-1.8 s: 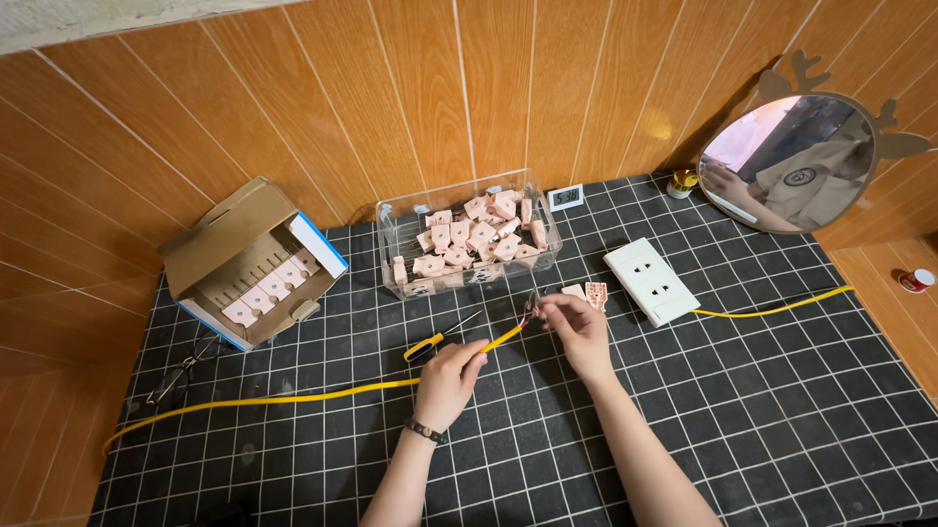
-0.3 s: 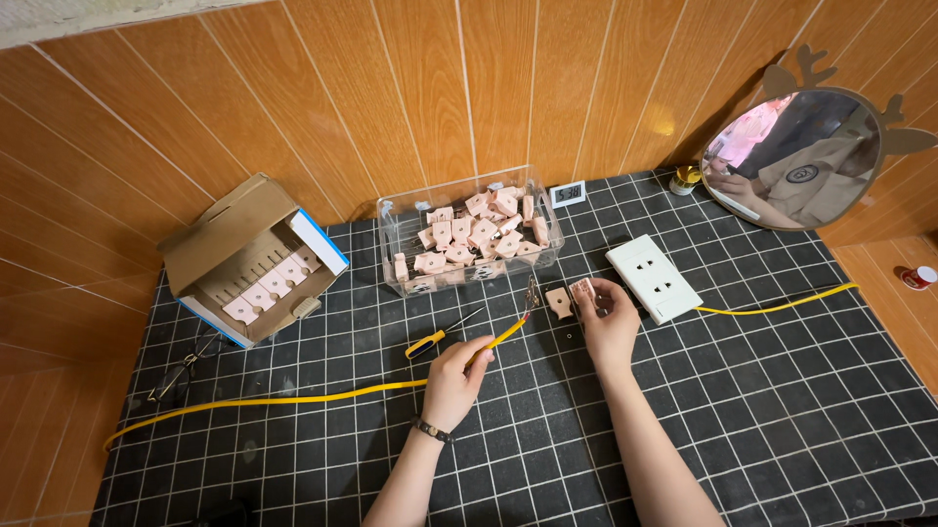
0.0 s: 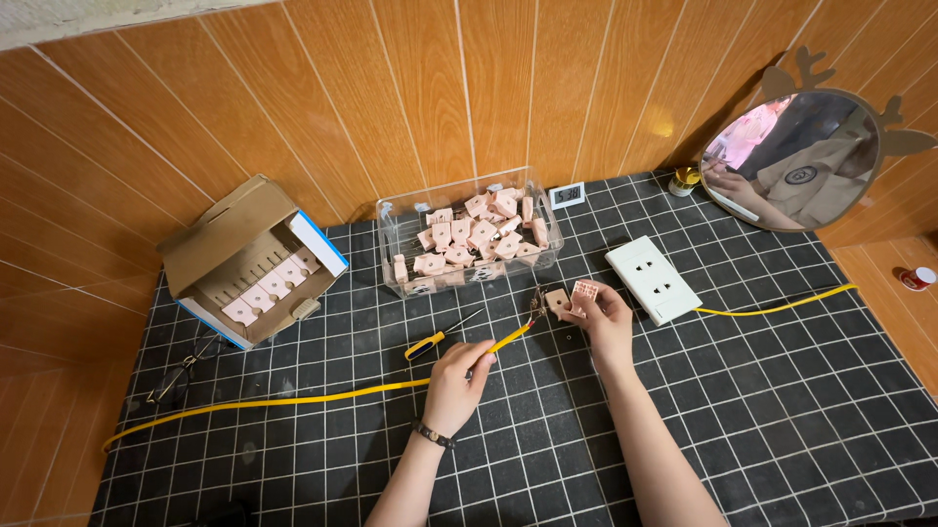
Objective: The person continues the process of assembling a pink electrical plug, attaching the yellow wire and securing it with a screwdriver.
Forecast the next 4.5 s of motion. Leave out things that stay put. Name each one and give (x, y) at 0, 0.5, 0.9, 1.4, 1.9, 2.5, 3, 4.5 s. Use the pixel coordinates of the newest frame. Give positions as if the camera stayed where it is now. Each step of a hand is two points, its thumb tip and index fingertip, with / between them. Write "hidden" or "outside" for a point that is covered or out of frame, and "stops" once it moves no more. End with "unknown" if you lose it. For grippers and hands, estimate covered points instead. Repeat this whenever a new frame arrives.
pink plug body with metal prongs: (585, 296) (564, 301) (554, 303) (548, 305) (540, 307) stops
left hand: (489, 354)/(495, 341) (494, 364)/(499, 339) (497, 362)/(507, 338) (495, 359)/(507, 336) (492, 356)/(506, 337) (495, 358)/(506, 337) (494, 358)/(510, 338) (512, 365)/(511, 347)
right hand: (577, 294)/(578, 282) (558, 301)/(552, 287) (549, 305)/(539, 295) (543, 311)/(534, 297) (532, 323)/(526, 296) (532, 314)/(523, 300) (534, 308)/(523, 299) (538, 311)/(524, 320)

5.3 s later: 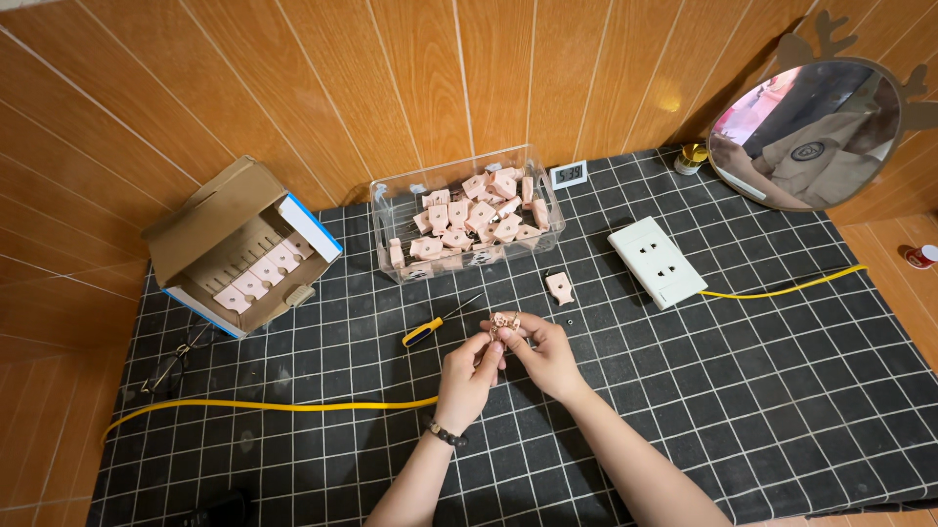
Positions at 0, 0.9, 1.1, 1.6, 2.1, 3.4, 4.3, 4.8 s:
pink plug body with metal prongs: (506, 322) (498, 325) (496, 330) (488, 351) (489, 354) (506, 317) (494, 325) (488, 328)
pink plug cover: (560, 288) (560, 288) (560, 288) (560, 288) (560, 288) (560, 288) (573, 295) (580, 299)
left hand: (495, 344)/(506, 341) (483, 334)/(485, 325) (484, 335)/(485, 321) (485, 337)/(487, 333) (485, 336)/(486, 332) (501, 338)/(500, 325) (564, 313)/(560, 297) (578, 324)/(580, 295)
right hand: (497, 332)/(487, 314) (490, 334)/(484, 316) (487, 337)/(480, 319) (476, 356)/(464, 340) (481, 359)/(472, 351) (503, 312)/(488, 305) (498, 333)/(505, 306) (496, 328)/(492, 311)

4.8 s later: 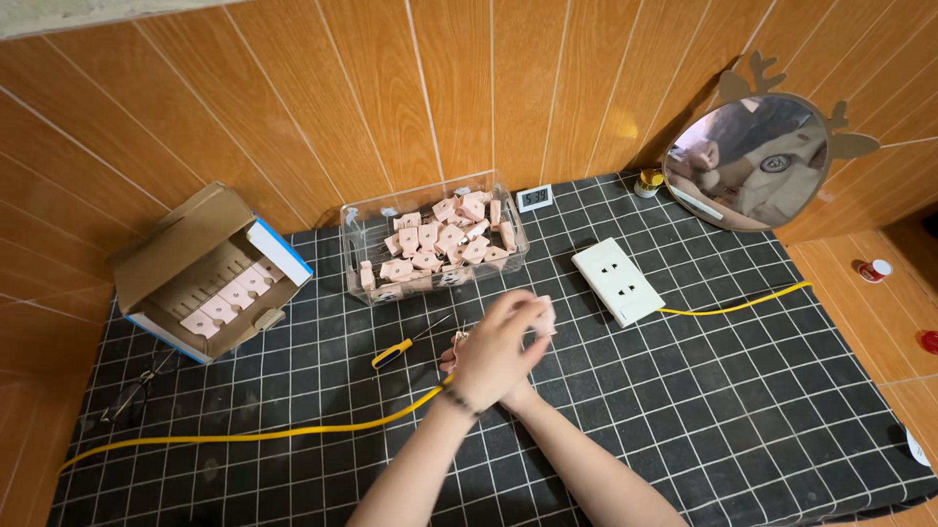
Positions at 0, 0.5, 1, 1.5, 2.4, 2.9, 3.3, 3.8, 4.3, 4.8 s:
yellow cable with stripped end: (278, 433) (263, 441) (269, 435) (267, 433) (268, 462) stops
pink plug body with metal prongs: (460, 344) (474, 353) (467, 353) (463, 348) (463, 372) (460, 377) (463, 379) (463, 379) (463, 374) (458, 371)
pink plug cover: (544, 315) (459, 354) (459, 351) (459, 345) (464, 373) (461, 379) (464, 382) (464, 382) (464, 375) (460, 373)
small dark screw: hidden (510, 296) (510, 296) (510, 296) (510, 296) (510, 296) (506, 308) (501, 322) (488, 329) (451, 363)
left hand: (544, 339)/(545, 310) (459, 375)/(463, 354) (462, 369)/(468, 350) (456, 369)/(466, 350) (461, 361)/(454, 388) (461, 358)/(461, 385) (465, 358)/(464, 384) (466, 359)/(465, 383) (462, 350)/(465, 379) (455, 343)/(461, 375)
right hand: (467, 344)/(465, 327) (457, 348)/(451, 337) (461, 351)/(453, 338) (452, 365)/(442, 338) (459, 396)/(448, 349) (544, 352)/(542, 340) (511, 324)/(510, 294) (509, 326)/(504, 317) (498, 326)/(496, 323) (461, 362)/(459, 356)

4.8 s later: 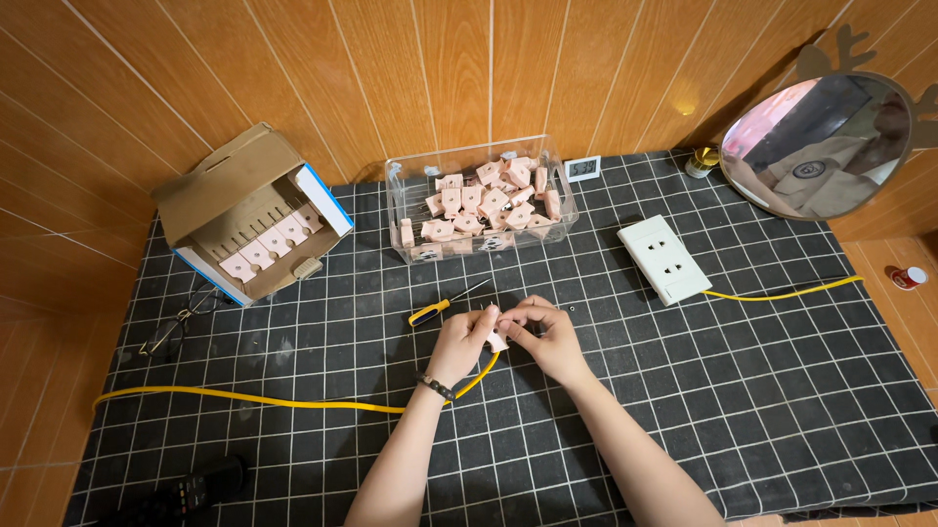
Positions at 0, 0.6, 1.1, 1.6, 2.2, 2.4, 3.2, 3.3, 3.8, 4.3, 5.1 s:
pink plug body with metal prongs: (492, 337) (491, 335) (496, 333) (495, 334) (495, 334) (496, 331) (495, 336) (495, 336) (496, 341) (490, 335) (511, 308)
pink plug cover: (497, 338) (494, 337) (499, 333) (498, 334) (498, 334) (499, 330) (497, 336) (496, 336) (498, 341) (490, 335) (511, 308)
left hand: (492, 308)/(495, 341) (490, 303)/(488, 340) (494, 305)/(492, 342) (495, 304)/(497, 342) (496, 306)/(492, 343) (495, 307)/(491, 343) (495, 310)/(481, 347) (494, 310)/(480, 347) (497, 310)/(480, 350) (490, 304)/(477, 343) (459, 304)/(452, 298)
right hand: (500, 326)/(499, 320) (495, 326)/(493, 320) (489, 335)/(487, 317) (495, 328)/(489, 327) (494, 330)/(491, 326) (492, 334)/(494, 327) (573, 312)/(572, 304) (572, 309)/(572, 305) (502, 334)/(494, 334) (498, 328)/(488, 329) (503, 317)/(506, 317)

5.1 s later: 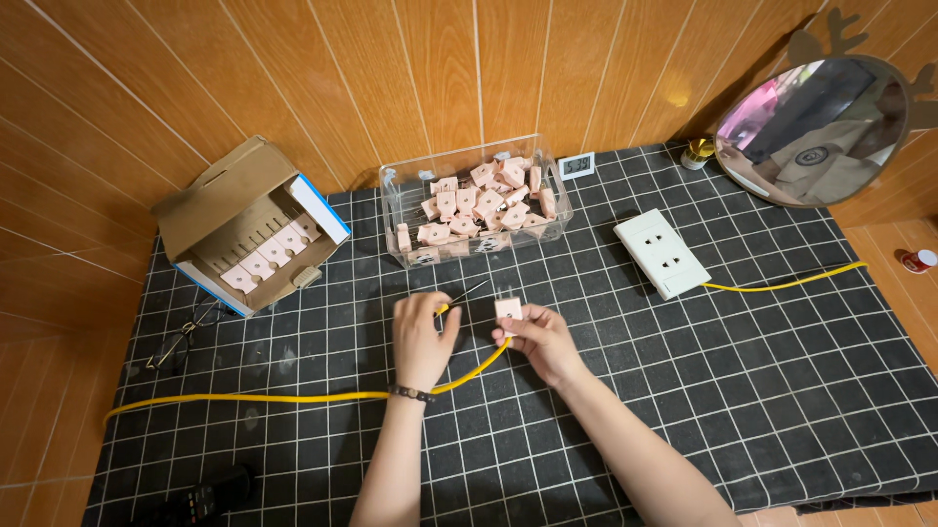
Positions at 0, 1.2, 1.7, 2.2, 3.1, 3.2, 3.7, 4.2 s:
yellow cable with stripped end: (314, 398) (321, 376) stops
pink plug body with metal prongs: (509, 310) (546, 281) (544, 282) (544, 286) (537, 287) stops
pink plug cover: (509, 310) (546, 281) (544, 282) (540, 286) stops
yellow-handled screwdriver: (446, 306) (490, 333) (491, 329) (486, 320) (482, 314) stops
left hand: (456, 308)/(449, 302) (493, 335)/(488, 324) (491, 331)/(486, 325) (482, 326)/(488, 313) (480, 322)/(481, 303) (468, 316)/(465, 295) (479, 325)/(482, 303) (471, 316)/(463, 290)
right hand: (501, 319)/(504, 319) (535, 294)/(540, 284) (532, 294)/(538, 286) (532, 297)/(548, 287) (530, 298)/(539, 288) stops

